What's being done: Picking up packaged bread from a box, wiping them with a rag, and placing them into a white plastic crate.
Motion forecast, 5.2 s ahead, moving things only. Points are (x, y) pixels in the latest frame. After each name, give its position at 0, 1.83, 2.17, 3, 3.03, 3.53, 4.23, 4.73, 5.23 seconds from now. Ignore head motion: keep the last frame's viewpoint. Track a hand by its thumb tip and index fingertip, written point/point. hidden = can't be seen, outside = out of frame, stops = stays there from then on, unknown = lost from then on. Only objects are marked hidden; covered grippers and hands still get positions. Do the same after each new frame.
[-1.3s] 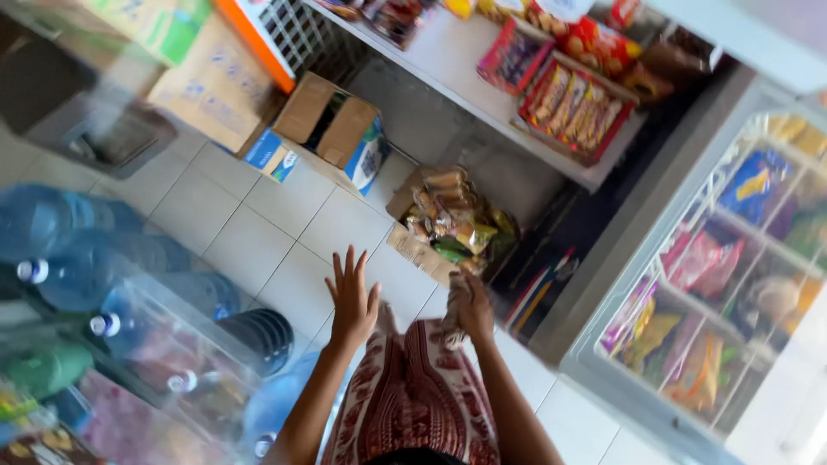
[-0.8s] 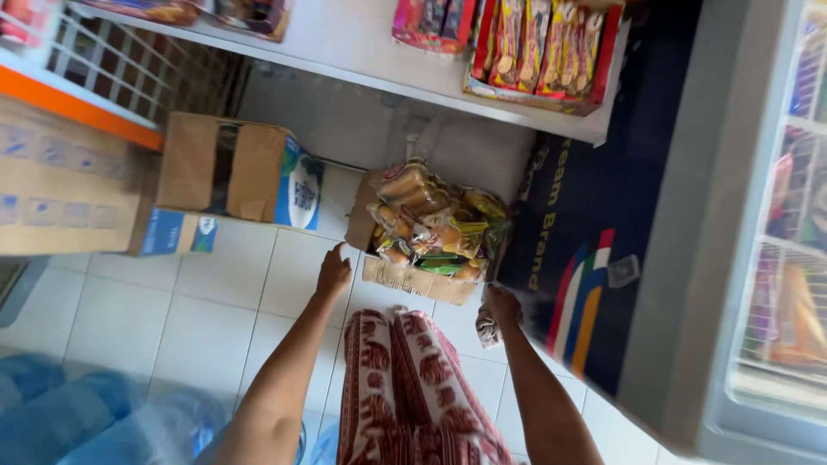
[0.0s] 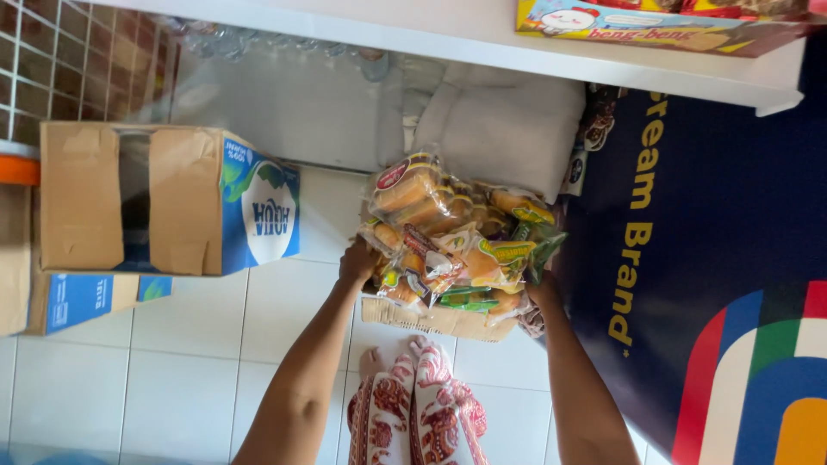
cardboard box of packaged bread: (452, 256) hidden hidden hidden hidden outside hidden hidden hidden
checked rag: (532, 320) outside outside outside outside outside outside outside outside
right hand: (524, 272)/(532, 270) outside outside outside outside outside outside outside outside

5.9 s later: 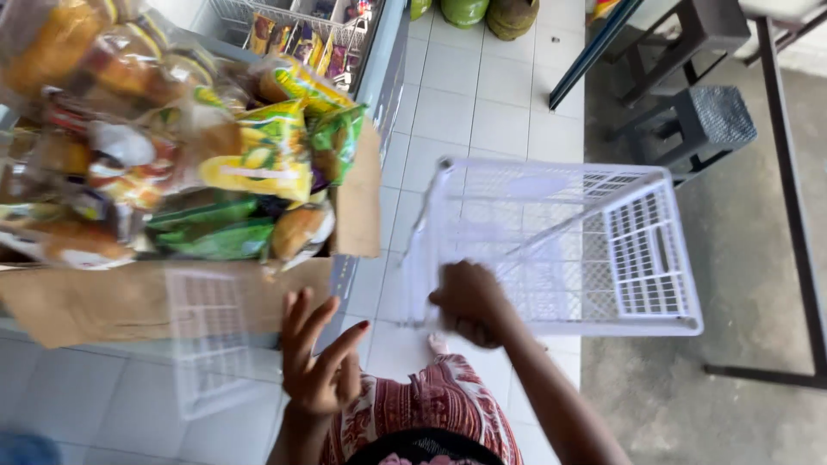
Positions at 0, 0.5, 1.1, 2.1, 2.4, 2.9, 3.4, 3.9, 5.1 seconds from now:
checked rag: (473, 325) (479, 361) (453, 206) (451, 273) (388, 193) (489, 151) (433, 341) (616, 243) (484, 140)
white plastic crate rack: (556, 248) (491, 254) (493, 241) (503, 239) (505, 239) (501, 244) (495, 231) (492, 233) (504, 237)
left hand: (341, 339)/(356, 326) (423, 293)/(414, 259) (409, 312)/(401, 254) (394, 289)/(386, 249) (393, 286)/(389, 247) (389, 280)/(373, 246) (383, 270)/(340, 251) (381, 275)/(349, 241) (392, 286)/(376, 253)
right hand: (434, 297)/(448, 290) (434, 355)/(431, 317) (452, 230)/(445, 206) (438, 291)/(435, 279) (420, 208)/(392, 196) (488, 167)/(484, 144) (451, 345)/(428, 337) (619, 265)/(603, 248) (493, 179)/(481, 138)

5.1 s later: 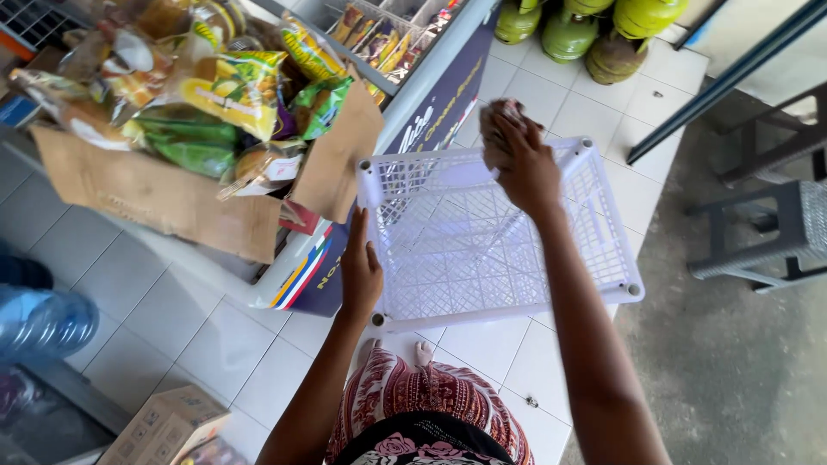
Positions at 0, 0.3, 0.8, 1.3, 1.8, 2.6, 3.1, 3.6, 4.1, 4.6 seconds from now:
checked rag: (501, 132) (384, 219) (439, 261) (427, 260) (447, 253) (449, 256) (398, 51) (358, 28) (427, 42) (387, 102)
white plastic crate rack: (494, 235) (495, 225) (476, 235) stops
clear multipack of bread: (194, 19) (194, 19) (194, 19) (194, 19) (194, 19) outside outside outside outside outside
left hand: (369, 244)/(362, 207) (367, 241)/(352, 207) (318, 234)/(325, 216) (160, 140)/(78, 28) outside outside outside outside outside outside
right hand: (500, 174)/(499, 129) (402, 236)/(385, 199) (458, 282)/(419, 253) (422, 279)/(422, 237) (434, 269)/(450, 235) (437, 270)/(456, 239) (394, 62)/(401, 20) (370, 47)/(350, 2) (415, 63)/(417, 10) (376, 127)/(374, 88)

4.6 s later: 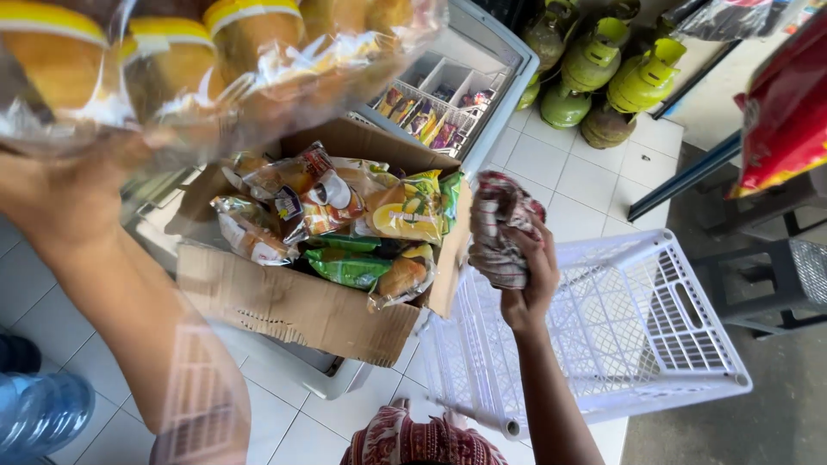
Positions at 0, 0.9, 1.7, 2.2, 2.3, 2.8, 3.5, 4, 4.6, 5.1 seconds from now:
checked rag: (501, 230) hidden hidden (598, 342) stops
clear multipack of bread: (207, 65) (605, 347) (614, 376) (579, 391) (588, 375) (555, 379) (557, 383) (560, 386) (581, 378) (578, 372)
left hand: (140, 141)/(91, 105) (569, 394)/(529, 311) (550, 372)/(546, 356) (491, 350)/(475, 344) (497, 357)/(482, 344) (460, 349)/(454, 345) (496, 354)/(491, 341) (497, 357)/(495, 343) (558, 349)/(559, 333) (555, 333)/(559, 329)
right hand: (515, 263)/(511, 229) (671, 340)/(669, 314) (559, 361)/(561, 359) (535, 376)/(535, 378) (538, 365)/(538, 367) (594, 357)/(590, 357) (555, 359)/(570, 370) (607, 365)/(632, 388) (561, 360)/(578, 347) (577, 348)/(582, 364)

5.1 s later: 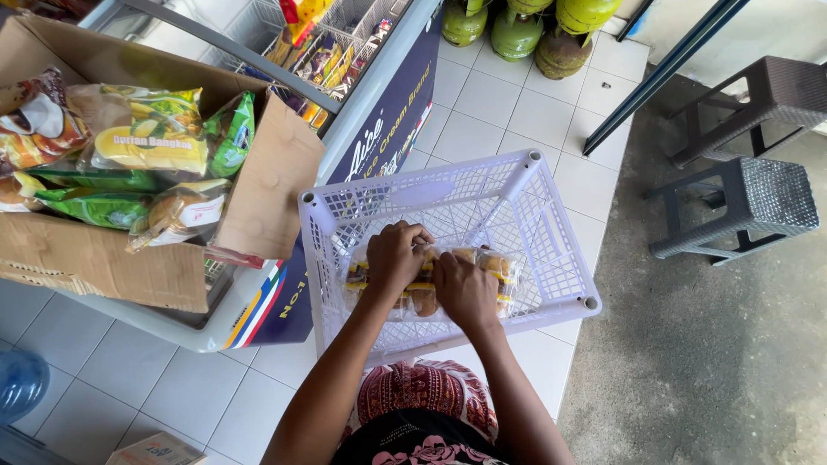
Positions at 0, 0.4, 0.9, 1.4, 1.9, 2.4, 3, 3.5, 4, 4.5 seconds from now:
checked rag: (473, 257) (473, 257) (473, 257) (473, 257) (473, 257) (479, 296) (494, 297) (499, 322) (537, 295) (558, 233)
clear multipack of bread: (433, 282) (432, 286) (451, 275) (443, 275) (438, 249) (444, 242) (461, 235) (466, 244) (493, 254) (559, 200)
bread packet with red oval label: hidden hidden hidden hidden hidden hidden hidden hidden (434, 216) (467, 269)
left hand: (427, 249)/(429, 245) (413, 239)/(420, 236) (452, 245)/(464, 226) (441, 197)/(439, 190) (413, 219)/(392, 190) (439, 252)/(441, 236) (448, 249)/(458, 234) (454, 249)/(452, 252) (367, 208)/(360, 204) (417, 257)/(411, 223)
right hand: (442, 261)/(449, 277) (460, 293)/(463, 308) (516, 291)/(523, 306) (486, 286)/(493, 307) (519, 276)/(520, 273) (489, 285)/(486, 259) (480, 271)/(491, 228) (499, 270)/(514, 250) (545, 263)/(551, 234) (534, 239)/(560, 225)

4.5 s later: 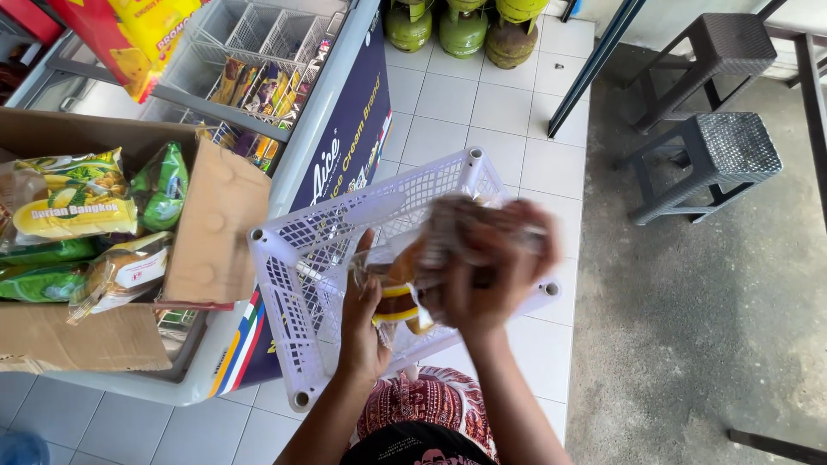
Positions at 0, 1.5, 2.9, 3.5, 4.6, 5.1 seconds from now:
checked rag: (472, 245) (482, 266) (380, 296) (348, 293) (376, 306) (428, 299)
bread packet with red oval label: (401, 291) (423, 247) (447, 249) stops
left hand: (372, 279)/(366, 245) (465, 331)/(430, 229) (402, 303)/(412, 301) (326, 247)/(365, 237) (371, 272)/(395, 262) (439, 272)/(433, 232)
right hand: (473, 248)/(492, 231) (486, 250)/(495, 215) (435, 172)/(393, 152) (433, 318)/(415, 247) (421, 336)/(393, 281) (469, 307)/(469, 264)

